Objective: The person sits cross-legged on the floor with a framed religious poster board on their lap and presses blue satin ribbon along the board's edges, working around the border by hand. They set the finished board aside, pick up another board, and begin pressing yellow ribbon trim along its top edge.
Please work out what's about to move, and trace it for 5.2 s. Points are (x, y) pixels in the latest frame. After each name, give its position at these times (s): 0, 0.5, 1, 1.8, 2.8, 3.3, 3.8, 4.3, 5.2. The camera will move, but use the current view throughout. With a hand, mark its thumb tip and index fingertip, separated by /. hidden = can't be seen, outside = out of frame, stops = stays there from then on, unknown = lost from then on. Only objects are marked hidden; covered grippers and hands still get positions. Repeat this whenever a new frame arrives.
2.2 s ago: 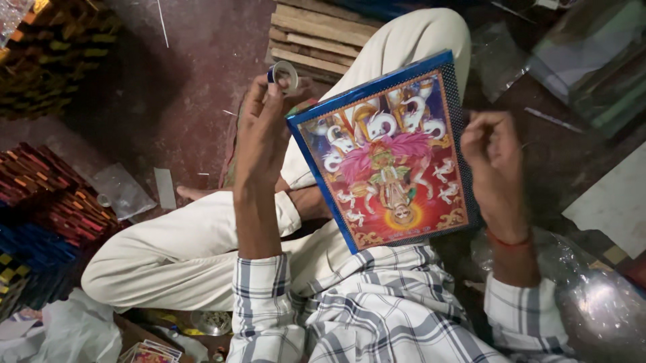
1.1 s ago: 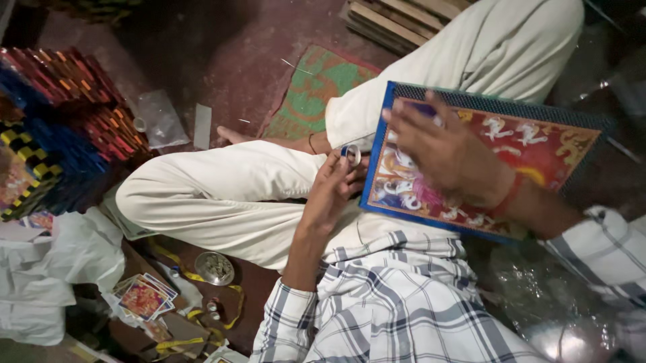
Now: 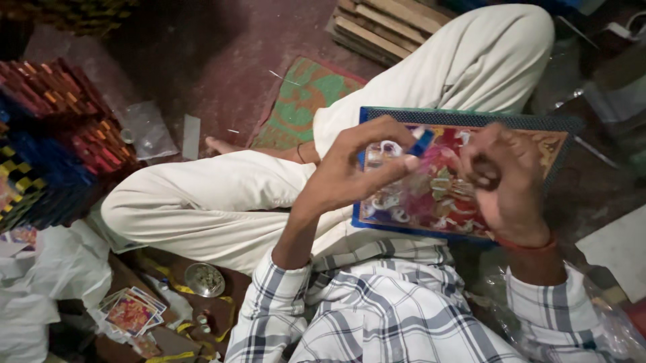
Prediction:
small roll of blue ribbon tape: (421, 142) (476, 122) (480, 120) (476, 116) (585, 134) (579, 123) (578, 126) (576, 127) (598, 129)
left hand: (412, 166)/(409, 150) (437, 141)/(441, 113) (440, 128)/(451, 112) (436, 126)/(435, 128) (336, 134)/(338, 140) (336, 112)/(339, 119) (338, 114)/(341, 122) (339, 116)/(342, 123) (327, 109)/(330, 112)
right hand: (487, 140)/(478, 158) (470, 125)/(461, 120) (476, 119)/(461, 107) (478, 108)/(475, 99) (590, 129)/(580, 130) (587, 116)/(572, 120) (585, 119)/(573, 123) (580, 124)/(567, 131) (608, 126)/(581, 125)

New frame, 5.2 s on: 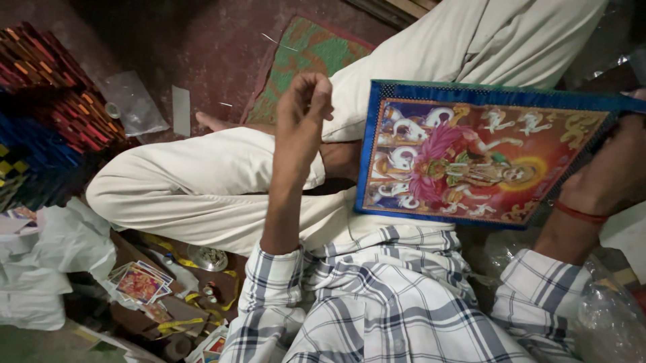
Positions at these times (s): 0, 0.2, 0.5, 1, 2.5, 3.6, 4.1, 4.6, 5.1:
left hand: (327, 81)/(331, 84) (355, 84)/(356, 71) (400, 100)/(401, 78) (392, 99)/(391, 79) (379, 100)/(377, 79) (395, 112)/(402, 77) (404, 93)/(399, 79) (366, 116)/(359, 106) (371, 102)/(363, 98)
right hand: (645, 98)/(615, 96) (640, 103)/(620, 109) (640, 96)/(624, 114) outside (634, 85)/(629, 82) outside outside outside outside

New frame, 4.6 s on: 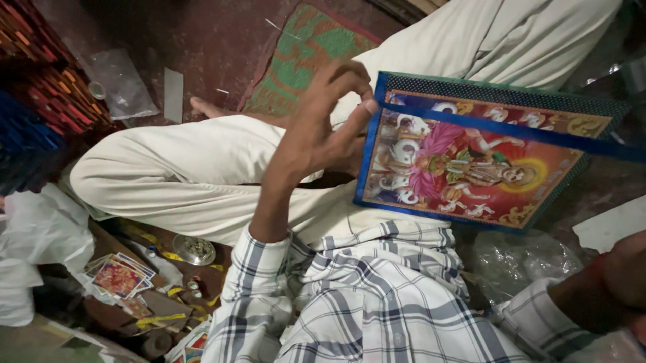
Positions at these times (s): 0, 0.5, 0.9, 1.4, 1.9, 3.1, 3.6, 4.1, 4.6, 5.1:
small roll of blue ribbon tape: hidden hidden (642, 124) (622, 119) (615, 114) (621, 112) stops
left hand: (372, 109)/(366, 99) (376, 96)/(368, 91) (369, 90)/(365, 91) (353, 84)/(349, 90) (351, 79)/(346, 87) (363, 80)/(356, 87) (370, 80)/(362, 91) (370, 79)/(361, 89) (367, 78)/(358, 88) (363, 77)/(360, 76)
right hand: outside/(641, 207) (645, 155)/(629, 165) (635, 122)/(634, 122) (610, 111)/(614, 109) (606, 108)/(601, 109) (611, 110)/(601, 116) (617, 115)/(608, 119) (610, 119)/(597, 116) (605, 117)/(606, 120) (613, 102)/(597, 109)

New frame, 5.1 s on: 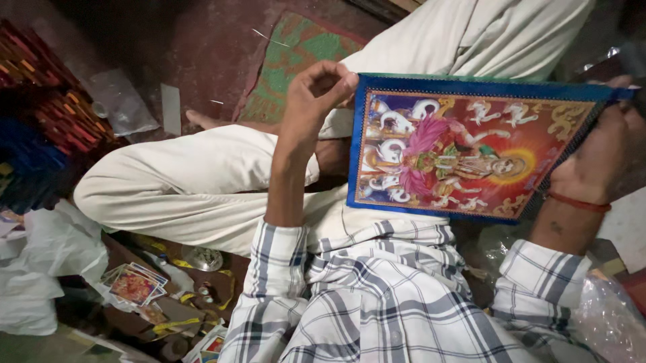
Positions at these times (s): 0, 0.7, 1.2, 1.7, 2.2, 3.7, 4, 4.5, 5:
blue-bordered framed goddess poster: (466, 151) (464, 151) (458, 152) (446, 149) (429, 142) (425, 75) (430, 72) (428, 90) (404, 120)
small roll of blue ribbon tape: (622, 93) (619, 83) (608, 79) (593, 81) (575, 76) (554, 33) (545, 28) (544, 24) (545, 53)
left hand: (352, 79)/(349, 79) (344, 89)/(355, 75) (369, 81)/(342, 79) (421, 88)/(363, 87) (492, 85)/(429, 86) (539, 25)/outside (530, 32)/(563, 9) (523, 32)/(549, 18) (520, 50)/(551, 42)
right hand: (616, 87)/(599, 95) (615, 77)/(595, 88) (599, 80)/(598, 76) (592, 73)/(581, 77) (573, 71)/(572, 73) (557, 12)/outside (552, 9)/outside (543, 45)/(551, 15) (532, 107)/(541, 86)

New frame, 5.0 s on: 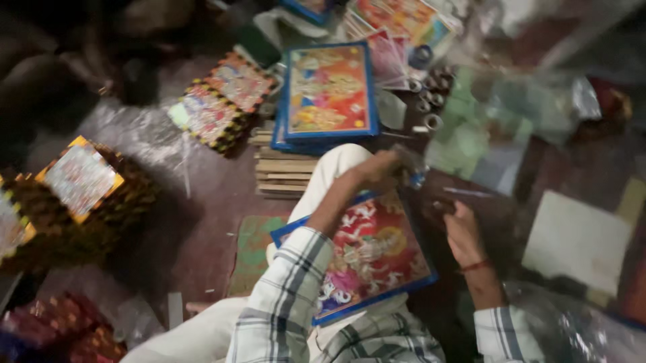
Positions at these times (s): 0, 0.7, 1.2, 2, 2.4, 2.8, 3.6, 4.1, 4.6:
blue-bordered framed goddess poster: (358, 252) (352, 256) (354, 256) (345, 263) (363, 251) (369, 224) (367, 244) stops
small roll of blue ribbon tape: (415, 176) (412, 176) (353, 191) (247, 218) (270, 229) (305, 253) (327, 261) (334, 237) (366, 223)
left hand: (400, 181)/(414, 170) (404, 181)/(406, 175) (402, 179)/(405, 176) (250, 225)/(255, 222) (271, 236)/(277, 232) (307, 262)/(309, 256) (330, 265)/(329, 260) (334, 245)/(334, 241) (361, 238)/(360, 232)
right hand: (439, 207)/(434, 193) (409, 194)/(413, 187) (406, 198)/(409, 190) (404, 201)/(406, 200) (413, 198)/(415, 193) (369, 147)/(367, 142) (356, 157)/(355, 155) (386, 189)/(381, 204) (368, 223)/(361, 212)

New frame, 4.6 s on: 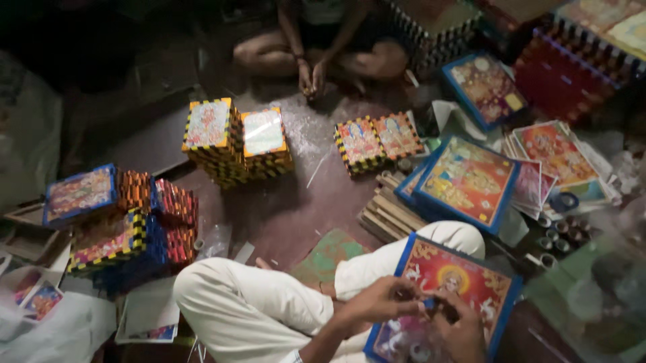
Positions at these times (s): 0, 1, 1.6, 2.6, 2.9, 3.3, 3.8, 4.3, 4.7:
small roll of blue ribbon tape: (430, 304) (449, 295) (461, 291) (478, 277) (484, 274) (542, 301) (566, 338) (451, 297) (527, 324)
loose strip of blue ribbon tape: hidden hidden hidden hidden (464, 281) (478, 291) (371, 258) (390, 249) (400, 236)
left hand: (422, 311)/(422, 306) (442, 296)/(441, 288) (439, 281)/(440, 272) (456, 277)/(457, 268) (451, 283)/(449, 281) (416, 280)/(416, 281) (367, 256)/(367, 257) (402, 257)/(394, 249) (410, 240)/(402, 232)
right hand: (429, 306)/(428, 292) (449, 291)/(455, 283) (461, 287)/(467, 281) (477, 274)/(490, 274) (483, 273)/(497, 272) (541, 303)/(550, 299) (564, 335)/(576, 335) (445, 298)/(446, 290) (533, 344)/(533, 333)

